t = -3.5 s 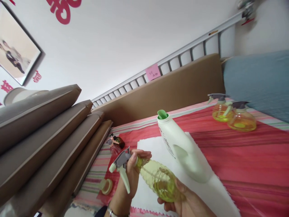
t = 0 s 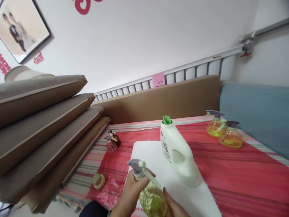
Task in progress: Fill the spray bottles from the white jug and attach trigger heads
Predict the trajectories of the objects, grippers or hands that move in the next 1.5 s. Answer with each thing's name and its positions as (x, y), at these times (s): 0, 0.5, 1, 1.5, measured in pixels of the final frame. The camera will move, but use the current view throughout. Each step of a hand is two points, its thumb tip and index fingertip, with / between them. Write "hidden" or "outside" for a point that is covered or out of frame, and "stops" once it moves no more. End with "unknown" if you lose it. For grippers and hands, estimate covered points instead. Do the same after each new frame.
yellow spray bottle with trigger head: (151, 197) (140, 199) (138, 190) (143, 183)
left hand: (149, 177)/(151, 176) (149, 188)/(146, 181) (143, 185)/(141, 189) (151, 186)/(148, 174)
right hand: (162, 186)/(148, 193) (177, 212)/(172, 199) (127, 201)/(128, 175) (133, 174)/(138, 174)

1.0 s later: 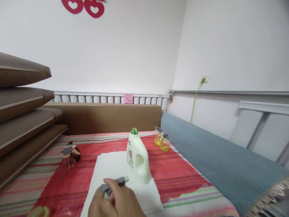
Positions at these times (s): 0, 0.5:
left hand: (113, 190)/(110, 196) (118, 193)/(115, 182)
right hand: (103, 204)/(104, 180) (104, 182)/(108, 182)

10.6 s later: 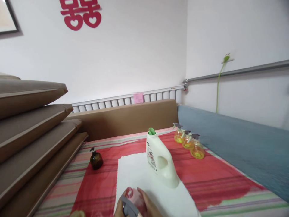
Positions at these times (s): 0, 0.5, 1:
grey and pink trigger head: (129, 209) (133, 210) (137, 211)

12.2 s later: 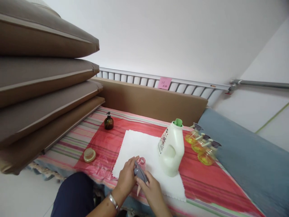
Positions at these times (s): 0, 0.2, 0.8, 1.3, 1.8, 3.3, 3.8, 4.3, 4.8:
clear pink bottle: (141, 164) (142, 163) (139, 166) (140, 166) (140, 165) (142, 168) (142, 172) (140, 170) (143, 174)
grey and pink trigger head: (140, 174) (142, 171) (187, 162) (156, 154) (151, 152) (145, 157) (146, 158) stops
left hand: (135, 175)/(138, 158) (137, 174)/(139, 158) (140, 170)/(140, 157) (140, 172)/(140, 157) (140, 171)/(140, 157) (144, 161)/(142, 159) (142, 163)/(144, 158) (141, 163)/(140, 151) (148, 171)/(146, 151)
right hand: (139, 178)/(138, 175) (140, 175)/(140, 175) (191, 166)/(188, 171) (157, 157)/(156, 158) (150, 154)/(151, 157) (146, 160)/(146, 161) (147, 163)/(143, 154) (143, 159)/(140, 155) (143, 164)/(140, 155)

